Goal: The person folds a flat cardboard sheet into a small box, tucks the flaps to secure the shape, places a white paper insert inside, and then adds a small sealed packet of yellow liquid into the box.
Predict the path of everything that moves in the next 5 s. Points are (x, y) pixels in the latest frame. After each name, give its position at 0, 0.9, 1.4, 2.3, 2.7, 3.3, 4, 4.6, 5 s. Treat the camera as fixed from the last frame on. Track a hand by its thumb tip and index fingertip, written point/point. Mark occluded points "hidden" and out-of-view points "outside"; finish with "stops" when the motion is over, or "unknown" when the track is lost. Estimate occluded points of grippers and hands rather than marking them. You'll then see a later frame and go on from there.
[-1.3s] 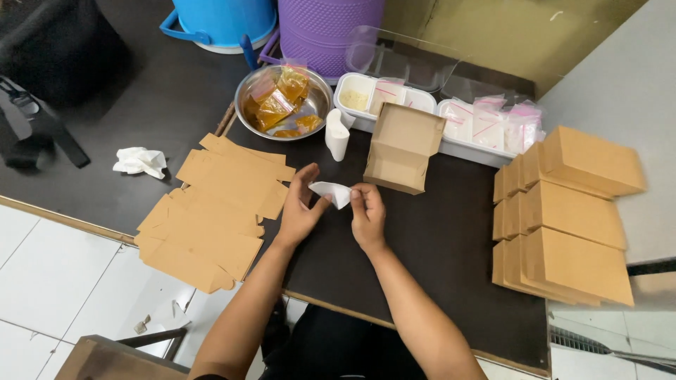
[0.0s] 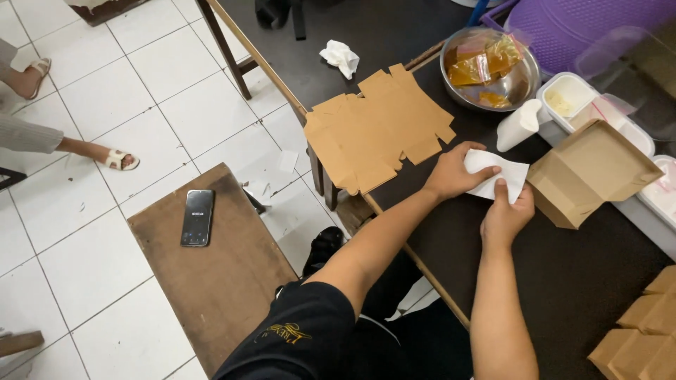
white paper insert: (497, 175) (499, 196) (515, 199) (578, 178) (570, 179) (557, 190) (550, 196) stops
left hand: (499, 169)/(485, 149) (487, 189)/(485, 158) (497, 188)/(496, 158) (559, 164)/(571, 162) (553, 165)/(566, 162) (528, 173)/(533, 177) (542, 179)/(546, 184) (527, 182)/(530, 187) (525, 182)/(530, 186)
right hand: (500, 174)/(508, 175) (496, 205)/(512, 201) (533, 208)/(541, 204) (589, 193)/(591, 180) (580, 194)/(577, 188) (571, 201)/(571, 194) (560, 199)/(560, 195) (556, 209)/(565, 198) (559, 212)/(561, 197)

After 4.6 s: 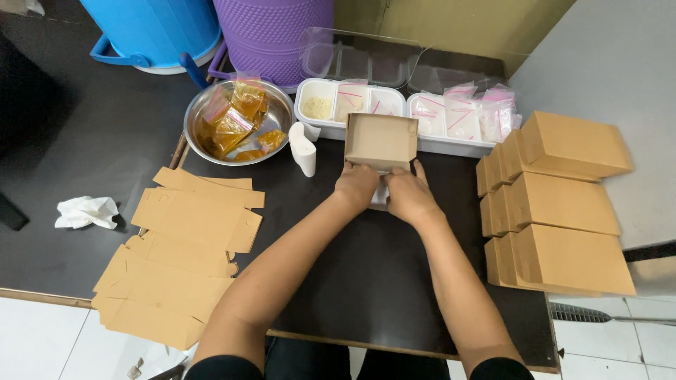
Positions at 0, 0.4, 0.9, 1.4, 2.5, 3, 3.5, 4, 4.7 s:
small packet of yellow liquid: (232, 130) (232, 130) (232, 130) (232, 136) (268, 132) (398, 164) (397, 172) (378, 171) (365, 188)
left hand: (359, 186)/(364, 187) (357, 185)/(364, 184) (360, 180)/(365, 179) (234, 115)/(237, 105) (257, 124)/(245, 76) (397, 162)/(375, 112) (384, 168)/(379, 164) (370, 174)/(368, 161) (348, 178)/(356, 172)
right hand: (388, 202)/(387, 187) (392, 202)/(385, 187) (387, 189)/(383, 173) (404, 170)/(403, 184) (395, 189)/(397, 155) (417, 150)/(414, 144) (409, 154)/(408, 148) (387, 158)/(380, 155) (367, 170)/(368, 179)

